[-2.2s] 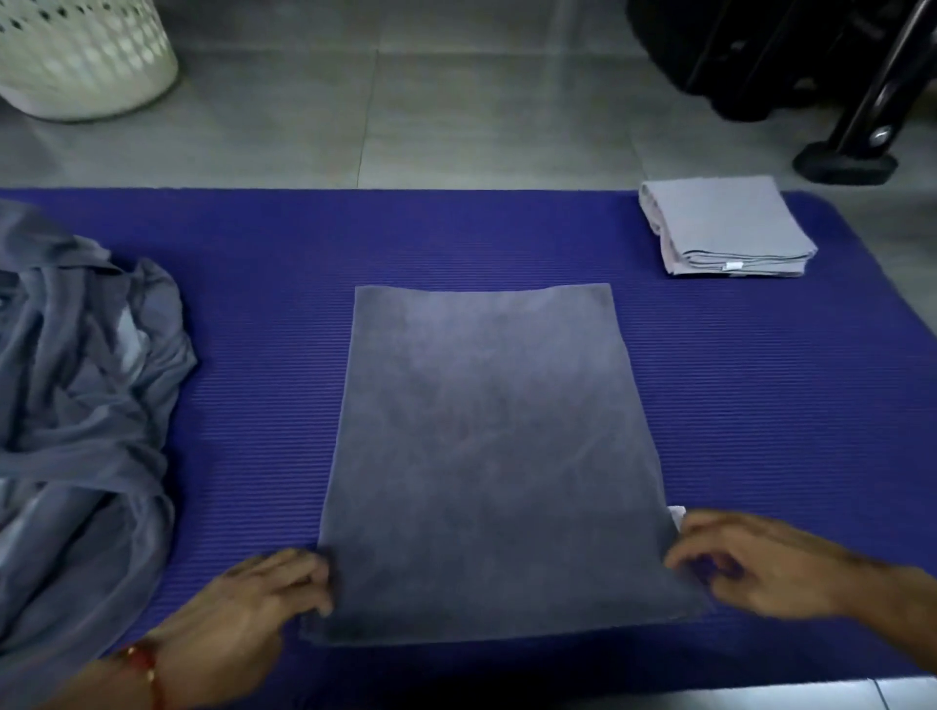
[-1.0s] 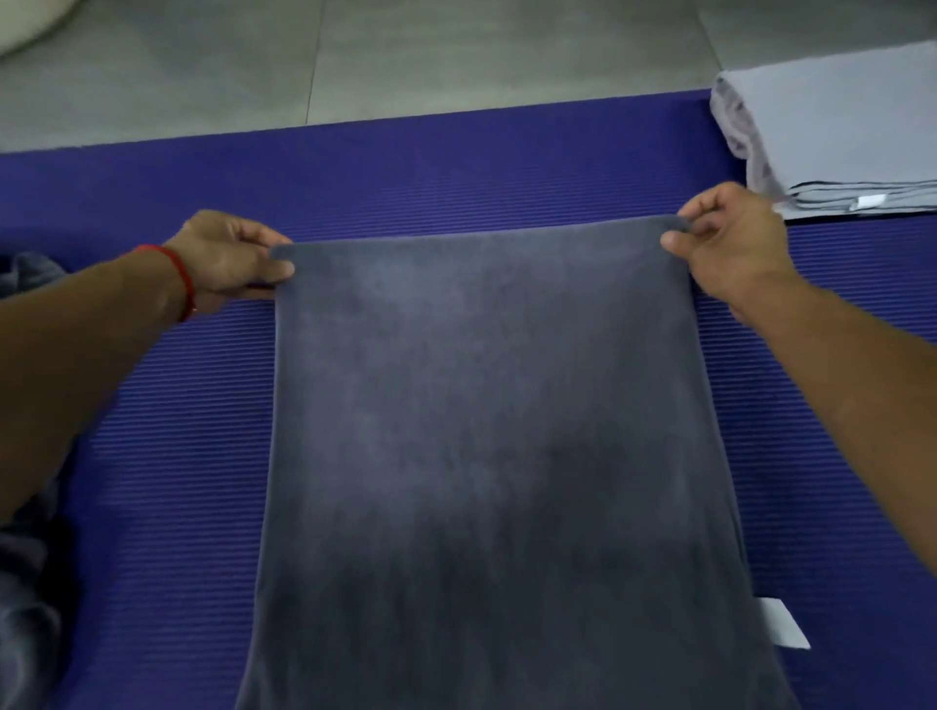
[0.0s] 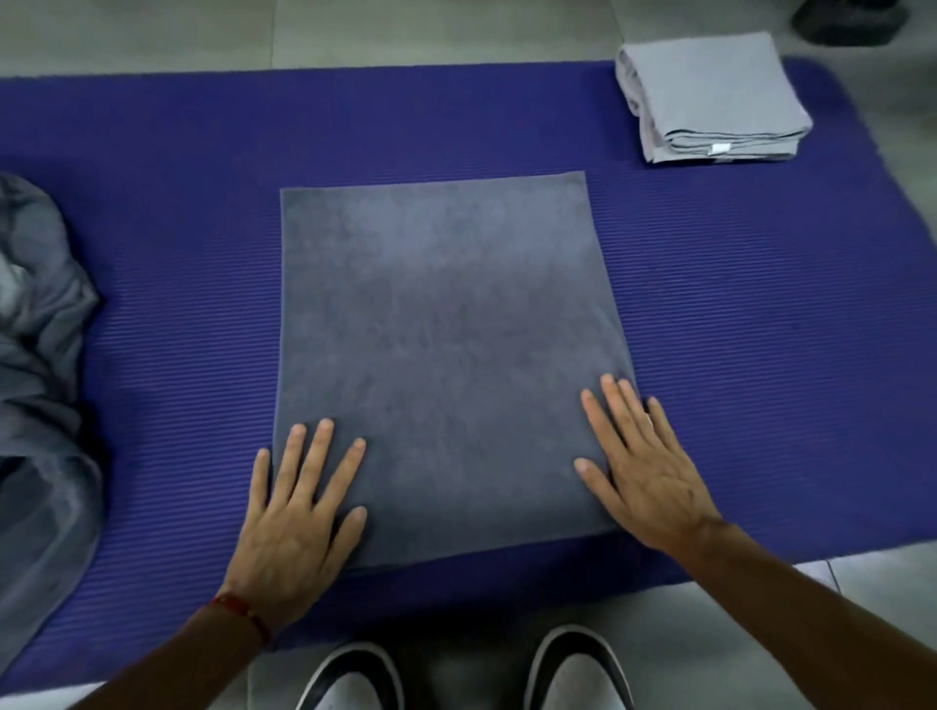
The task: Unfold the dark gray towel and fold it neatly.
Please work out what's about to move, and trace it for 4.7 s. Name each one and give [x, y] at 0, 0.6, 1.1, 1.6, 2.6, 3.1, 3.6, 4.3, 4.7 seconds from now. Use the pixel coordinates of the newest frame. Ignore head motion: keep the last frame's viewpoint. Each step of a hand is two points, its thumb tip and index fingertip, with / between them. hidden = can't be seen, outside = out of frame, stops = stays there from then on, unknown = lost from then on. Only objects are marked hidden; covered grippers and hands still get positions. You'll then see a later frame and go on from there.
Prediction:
dark gray towel: [454, 366] [456, 368] [454, 346] [451, 303] [459, 390] [456, 354] [455, 351] stops
left hand: [357, 508]/[347, 448] [288, 550]/[311, 532] [277, 454]/[279, 452] [283, 369]/[282, 371] [288, 408]/[288, 422] [280, 298]/[278, 307] [358, 341]/[349, 311] [451, 422]/[464, 373] [455, 419]/[468, 368]
right hand: [582, 458]/[592, 395] [649, 508]/[622, 468] [649, 422]/[639, 409] [620, 334]/[622, 346] [630, 383]/[635, 401] [603, 275]/[610, 276] [533, 322]/[535, 292] [605, 328]/[635, 332] [600, 326]/[608, 340]

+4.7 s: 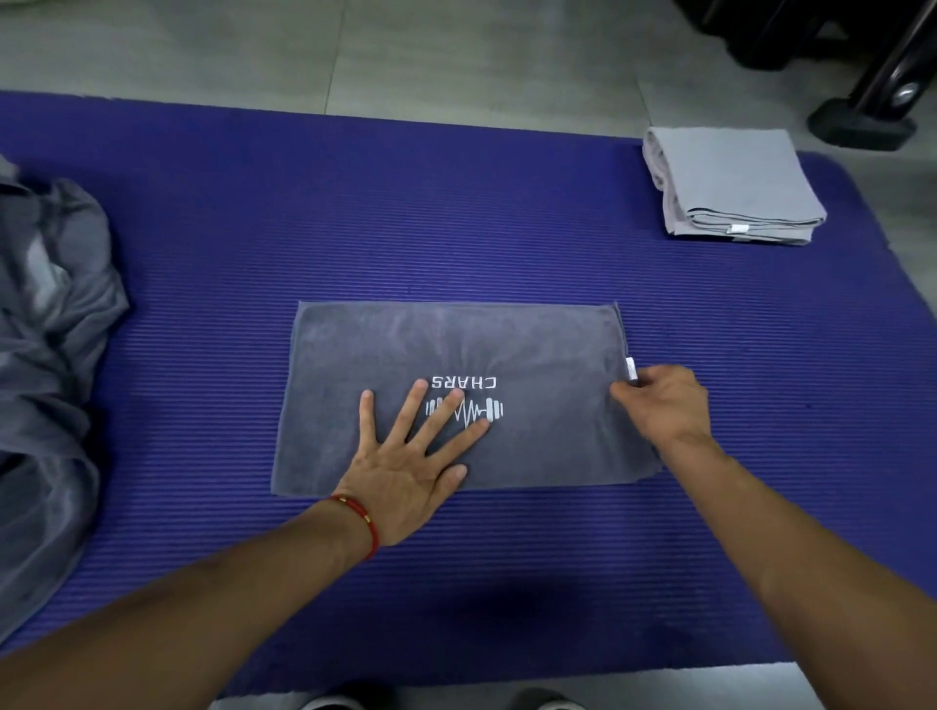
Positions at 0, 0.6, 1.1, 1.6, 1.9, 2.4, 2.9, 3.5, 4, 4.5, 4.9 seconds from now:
dark gray towel: [461, 392] [461, 391] [398, 377] [377, 393] [375, 390] [379, 392] [377, 394] [520, 378] [532, 374] [743, 191] [829, 182]
left hand: [462, 463]/[480, 413] [453, 458]/[486, 407] [476, 314]/[501, 341] [303, 376]/[311, 352] [307, 332]/[305, 334] [305, 342]/[285, 319] [328, 320]/[342, 290] [432, 393]/[428, 387] [458, 348]/[466, 353] [657, 133]/[672, 60] [800, 80]/[791, 53]
right hand: [614, 385]/[621, 400] [615, 372]/[626, 392] [461, 364]/[467, 343] [436, 466]/[415, 418] [425, 412]/[414, 374] [427, 373]/[437, 313] [428, 451]/[459, 428] [603, 348]/[605, 367] [600, 391]/[607, 398] [901, 160]/[918, 93] outside

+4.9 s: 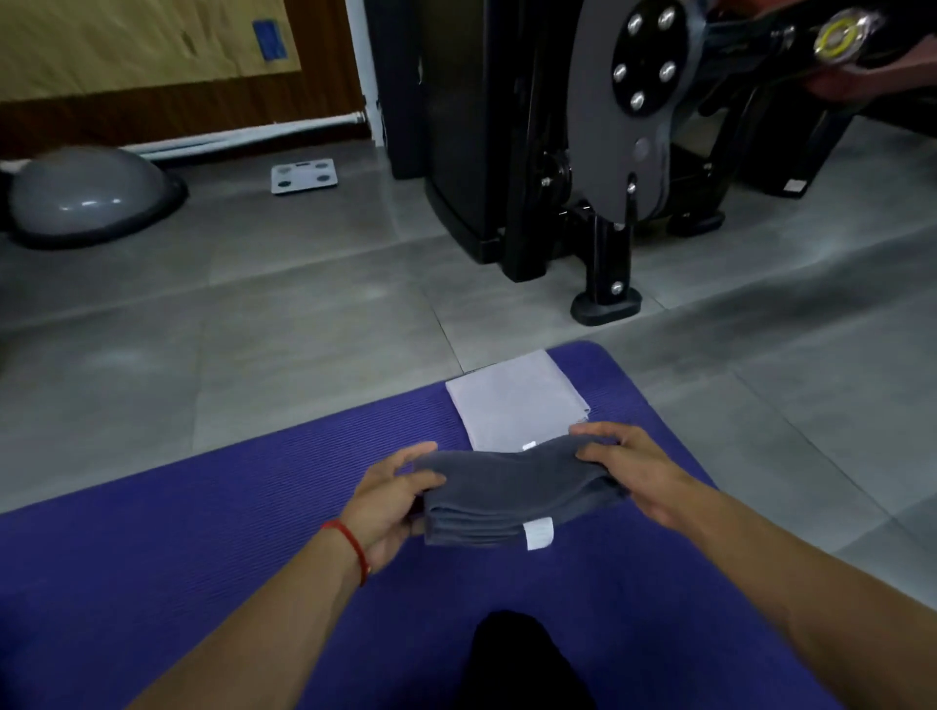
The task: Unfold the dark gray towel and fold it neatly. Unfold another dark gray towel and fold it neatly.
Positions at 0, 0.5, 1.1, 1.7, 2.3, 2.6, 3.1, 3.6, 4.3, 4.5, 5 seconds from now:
dark gray towel: [512, 487] [521, 376] [516, 395] [512, 397] [505, 379] stops
left hand: [442, 476]/[440, 444] [482, 403]/[454, 367] [477, 408]/[473, 402] [483, 415]/[480, 411] [442, 458]/[437, 436] [320, 701]/[317, 597] outside/[308, 609] outside/[297, 647] outside outside outside
right hand: [577, 452]/[569, 431] [573, 372]/[572, 343] [561, 375]/[560, 369] [545, 392]/[553, 393] [519, 405]/[519, 382] [365, 679]/[342, 596] [363, 693]/[333, 600] [330, 692]/[312, 647] outside outside outside

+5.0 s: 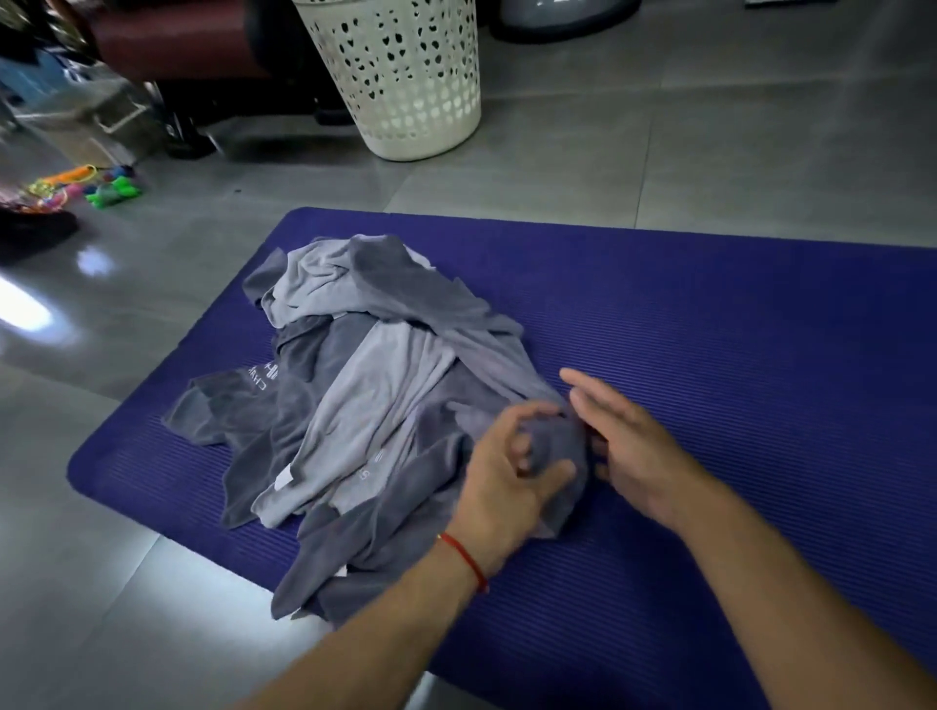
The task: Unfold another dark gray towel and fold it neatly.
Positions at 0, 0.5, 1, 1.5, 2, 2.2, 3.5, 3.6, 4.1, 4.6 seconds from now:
dark gray towel: [468, 432] [659, 538] [690, 547] [802, 525] [709, 553] [684, 545] [903, 601] [886, 596] outside outside
left hand: [569, 463]/[560, 415] [540, 447]/[545, 384] [740, 370]/[729, 368] [911, 343]/[920, 289] [805, 479]/[825, 457] [750, 501]/[758, 449] [933, 428]/outside [910, 422]/outside outside outside
right hand: [565, 398]/[550, 375] [826, 553]/[811, 545] [735, 429]/[734, 375] outside outside outside outside outside unknown

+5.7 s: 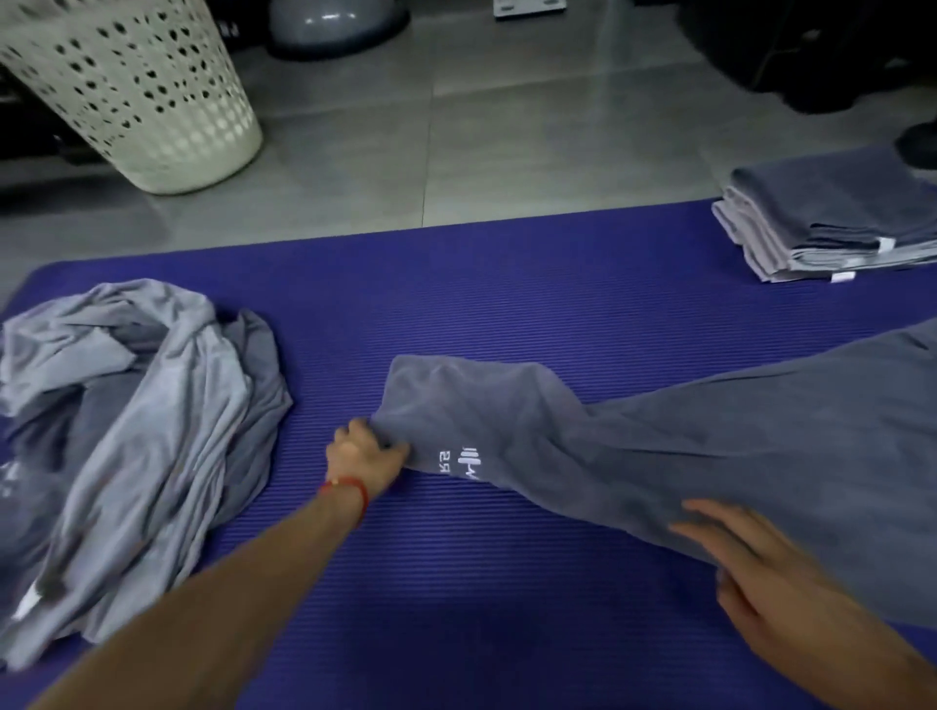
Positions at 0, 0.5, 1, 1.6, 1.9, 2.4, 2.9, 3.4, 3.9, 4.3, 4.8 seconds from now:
dark gray towel: [703, 447] [660, 442] [578, 508] [504, 504] [512, 444] [518, 460] [590, 455] [625, 459] [617, 465] [651, 459] [678, 485]
left hand: [406, 444]/[373, 437] [359, 414]/[347, 445] [386, 588]/[360, 569] [367, 597]/[363, 600] [302, 525]/[305, 531] [278, 545]/[272, 545] [515, 619]/[541, 598] [479, 616]/[516, 600] [523, 608]/[529, 619] [656, 560]/[657, 534] [774, 461]/[781, 418]
right hand: [720, 596]/[675, 528] [581, 482]/[547, 460] [446, 425]/[432, 422] [361, 385]/[365, 379] [366, 287]/[367, 280] [401, 402]/[371, 377] [768, 594]/[749, 583] [770, 592]/[774, 596] [802, 624]/[778, 595] outside outside

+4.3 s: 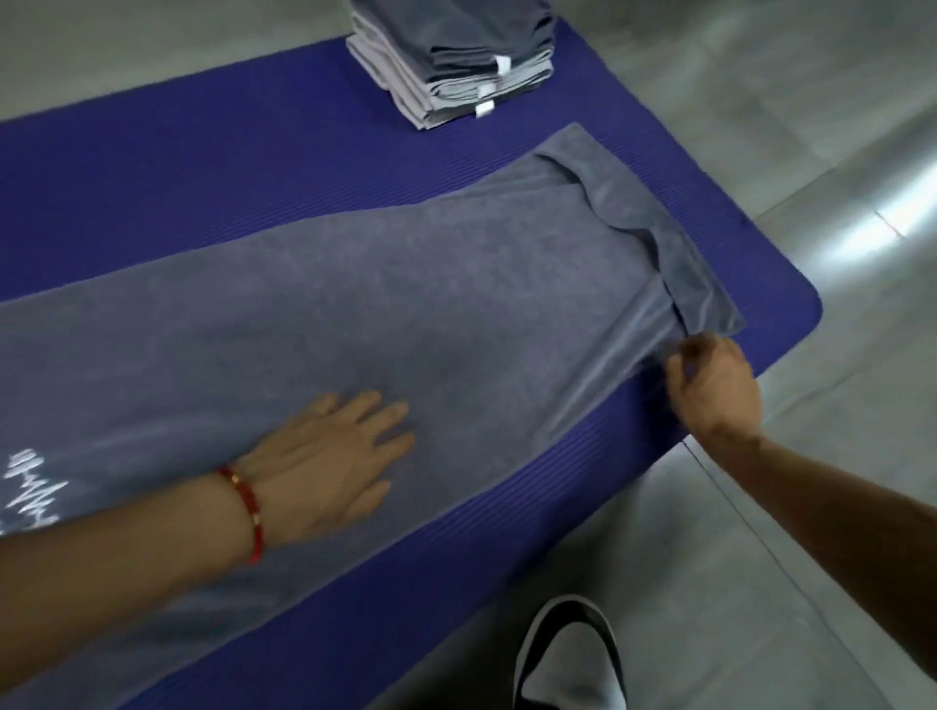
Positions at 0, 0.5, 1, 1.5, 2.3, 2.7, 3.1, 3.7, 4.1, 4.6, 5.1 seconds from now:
dark gray towel: [366, 366] [412, 373] [427, 364] [448, 341] [452, 339] [376, 360] [376, 360] [359, 367] [338, 373] [422, 324] [481, 338]
left hand: [379, 478]/[385, 443] [469, 317]/[467, 272] [448, 295]/[441, 250] [438, 303]/[434, 259] [442, 300]/[436, 254] [317, 360]/[330, 314] outside outside outside outside [366, 66]/[373, 71]
right hand: [675, 356]/[684, 360] [727, 336]/[728, 364] [569, 146]/[552, 136] [559, 128]/[550, 125] [642, 277]/[676, 262] [396, 384]/[435, 343] [18, 693]/outside outside outside [275, 418]/[281, 425] [700, 320]/[698, 324]

